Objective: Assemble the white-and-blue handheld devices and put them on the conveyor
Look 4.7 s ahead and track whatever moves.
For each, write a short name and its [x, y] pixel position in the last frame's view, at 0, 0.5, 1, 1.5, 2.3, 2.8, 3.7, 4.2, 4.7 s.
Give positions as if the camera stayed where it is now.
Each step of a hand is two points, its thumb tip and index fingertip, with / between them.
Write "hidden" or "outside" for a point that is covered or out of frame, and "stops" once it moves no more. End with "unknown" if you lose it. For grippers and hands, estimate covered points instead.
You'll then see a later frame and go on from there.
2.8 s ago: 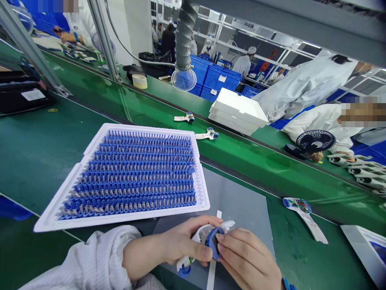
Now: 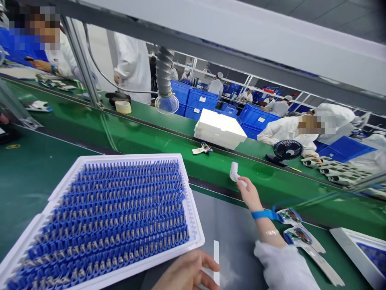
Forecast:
white-and-blue handheld device: [236, 174] [204, 284] outside outside outside outside outside [202, 276] [203, 279]
left hand: [197, 245]/[214, 265] [210, 287]/[214, 255] outside outside/[221, 277] outside outside/[217, 286] outside/[218, 280] outside/[212, 268] outside/[213, 274]
right hand: [235, 180]/[234, 178] outside/[225, 260] outside outside [216, 288]/outside [220, 284]/[218, 284] outside outside outside

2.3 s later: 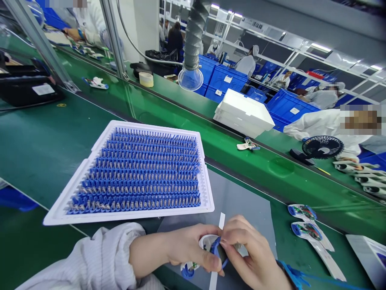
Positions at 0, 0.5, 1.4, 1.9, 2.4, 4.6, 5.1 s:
white-and-blue handheld device: [206, 251] [205, 247] [207, 250] [209, 235] [209, 239] outside outside
white-and-blue handheld device: [248, 146] [248, 146] [248, 146] [248, 146] [248, 146] [239, 218] [233, 229]
left hand: [222, 271]/[228, 251] [220, 265]/[227, 243] [215, 249]/[227, 239] [218, 276]/[223, 230] [220, 276]/[222, 234] unknown
right hand: [228, 242]/[227, 247] [231, 241]/[232, 238] [233, 251]/[234, 258] [226, 253]/[218, 249] [224, 259]/[214, 251] [224, 266]/[217, 241] unknown

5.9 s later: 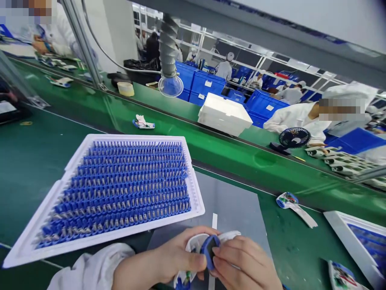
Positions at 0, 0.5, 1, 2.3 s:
white-and-blue handheld device: [200, 254] [188, 256] [188, 253] [191, 250]
left hand: [206, 266]/[221, 239] [205, 269]/[220, 246] [205, 258]/[221, 239] [202, 242]/[217, 238]
right hand: [221, 268]/[213, 265] [217, 273]/[214, 260] [217, 264]/[213, 259] [221, 255]/[216, 255]

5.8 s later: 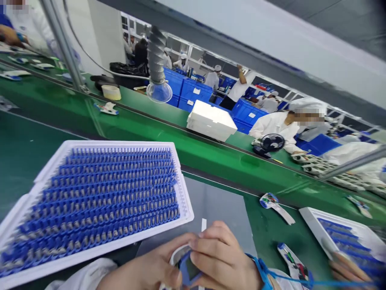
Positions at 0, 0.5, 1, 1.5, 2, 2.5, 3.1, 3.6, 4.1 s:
white-and-blue handheld device: [182, 264] [172, 247] [176, 255] [175, 251] [180, 248] [184, 241] [188, 241] [185, 246] [201, 260]
left hand: [177, 286]/[200, 252] [184, 265]/[197, 240] [194, 284]/[201, 250] [189, 259]/[198, 237] [190, 251]/[198, 240] [186, 234]/[194, 229] [192, 259]/[197, 238] [198, 273]/[196, 243] outside/[209, 244]
right hand: [199, 282]/[191, 260] [204, 260]/[193, 255] [204, 247]/[196, 245] [209, 243]/[206, 242] [205, 244]/[202, 245] [198, 246]/[191, 237] [199, 255]/[193, 247] [197, 264]/[188, 256] [211, 271]/[201, 259]

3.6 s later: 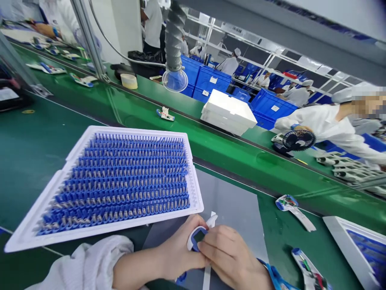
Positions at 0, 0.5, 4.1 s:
white-and-blue handheld device: [197, 240] [211, 254] [278, 225]
white-and-blue handheld device: [165, 114] [165, 114] [183, 244]
left hand: [206, 266]/[205, 236] outside/[219, 240] [195, 246]/[209, 231]
right hand: [207, 258]/[197, 248] [221, 268]/[210, 253] [209, 246]/[202, 240]

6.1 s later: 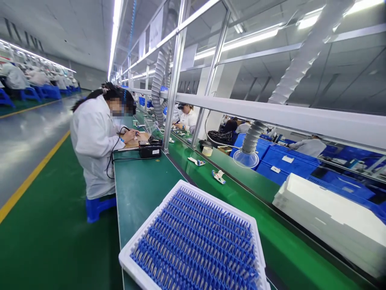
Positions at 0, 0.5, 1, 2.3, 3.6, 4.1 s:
white-and-blue handheld device: [218, 176] [218, 176] [218, 176] [218, 176] [260, 212] [304, 286]

